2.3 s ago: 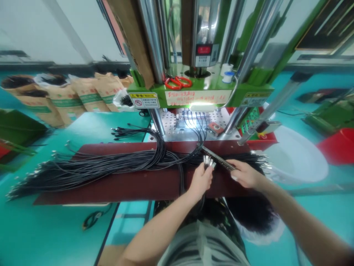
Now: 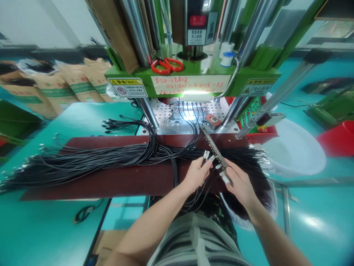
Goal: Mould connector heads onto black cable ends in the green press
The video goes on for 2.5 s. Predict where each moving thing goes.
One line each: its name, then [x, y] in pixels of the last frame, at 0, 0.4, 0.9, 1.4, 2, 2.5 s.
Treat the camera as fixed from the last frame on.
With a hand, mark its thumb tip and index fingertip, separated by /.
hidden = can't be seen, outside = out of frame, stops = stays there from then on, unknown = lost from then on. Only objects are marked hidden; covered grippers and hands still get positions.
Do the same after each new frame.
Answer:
slotted metal fixture bar: [214, 149] [212, 151] [212, 150] [208, 153] [208, 152] [204, 155]
left hand: [211, 159]/[210, 166] [213, 162]/[210, 169] [199, 155]/[203, 160] [205, 158]/[202, 164] [197, 155]/[195, 162] [200, 157]/[198, 165]
right hand: [226, 166]/[222, 159] [224, 166]/[219, 160] [224, 167]/[219, 161] [222, 170]/[217, 162] [223, 169]/[217, 162] [221, 171]/[215, 163]

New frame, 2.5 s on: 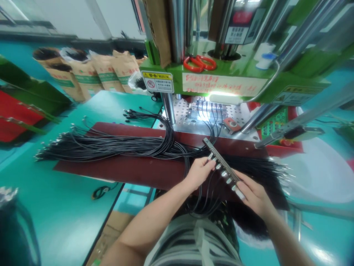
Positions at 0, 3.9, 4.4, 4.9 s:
slotted metal fixture bar: [221, 160] [222, 145] stops
bunch of black cables: [212, 179] [217, 161] stops
bunch of black cables: [213, 129] [214, 134] [213, 125] [226, 135]
left hand: [216, 161]/[212, 169] [214, 124]/[215, 125] [218, 117]/[215, 114] [226, 121]/[234, 125]
right hand: [238, 180]/[230, 171] [234, 114]/[233, 114] unknown

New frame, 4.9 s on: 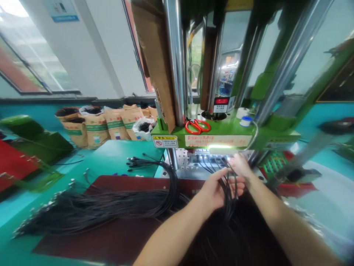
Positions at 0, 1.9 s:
slotted metal fixture bar: [222, 157] [216, 179]
bunch of black cables: [230, 186] [151, 164]
left hand: [227, 170]/[235, 173] [150, 151]/[151, 159]
right hand: [230, 151]/[229, 155] [243, 192]/[231, 190]

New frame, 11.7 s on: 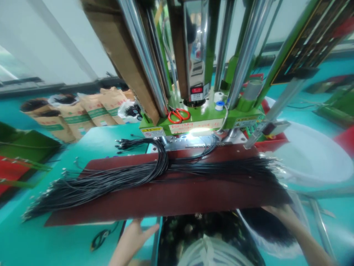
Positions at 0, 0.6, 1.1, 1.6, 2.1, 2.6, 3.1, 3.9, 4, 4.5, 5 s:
slotted metal fixture bar: [199, 146] [199, 146] [199, 146] [199, 146] [199, 146] [199, 146] [199, 146] [199, 146] [199, 146] [236, 171] [257, 167]
bunch of black cables: hidden hidden [225, 161] [247, 157] [255, 198] [243, 205] [242, 201] [217, 182] [217, 182] [217, 190] [230, 192]
left hand: [155, 224]/[150, 214] [210, 175]/[212, 168] [207, 158]/[209, 158] [215, 169]/[209, 172] [257, 231]/[250, 218] [240, 191]/[244, 201] [248, 190]/[249, 196] [223, 166]/[219, 172] [221, 167]/[219, 172] [226, 175]/[221, 178] [247, 185]/[238, 189]
right hand: [264, 200]/[264, 198] [268, 207]/[265, 196] [278, 224]/[267, 209] [275, 161]/[262, 136] [246, 179]/[234, 180] [238, 164]/[223, 164] [255, 184]/[220, 159] [228, 146]/[222, 143] [228, 146]/[221, 145] [243, 180]/[238, 178] [249, 176]/[238, 177]

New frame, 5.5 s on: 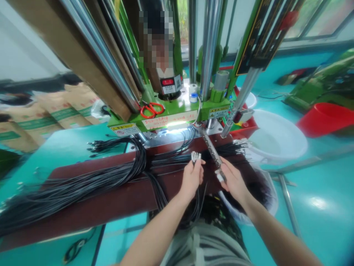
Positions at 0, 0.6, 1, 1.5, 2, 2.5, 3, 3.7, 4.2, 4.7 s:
slotted metal fixture bar: [212, 149] [206, 151] [204, 152] [204, 150] [203, 153] [202, 152] [198, 156] [196, 158] [195, 162] [193, 163]
bunch of black cables: [196, 174] [201, 179] [200, 179] [197, 179] [198, 180] [192, 178] [193, 180] [194, 182] stops
left hand: [203, 159]/[205, 164] [213, 167]/[208, 173] [211, 168]/[207, 173] [206, 163]/[205, 170] [205, 164]/[205, 171] [192, 161]/[194, 165] [200, 164]/[197, 170] [194, 162]/[191, 168] [191, 162]/[190, 169] [187, 163]/[188, 171]
right hand: [221, 163]/[217, 157] [219, 164]/[214, 159] [215, 168]/[211, 160] [218, 166]/[214, 160] [216, 169]/[212, 161] [216, 166]/[213, 160] [215, 167]/[211, 162] [214, 168]/[209, 162] [212, 174]/[207, 164] [214, 174]/[206, 166]

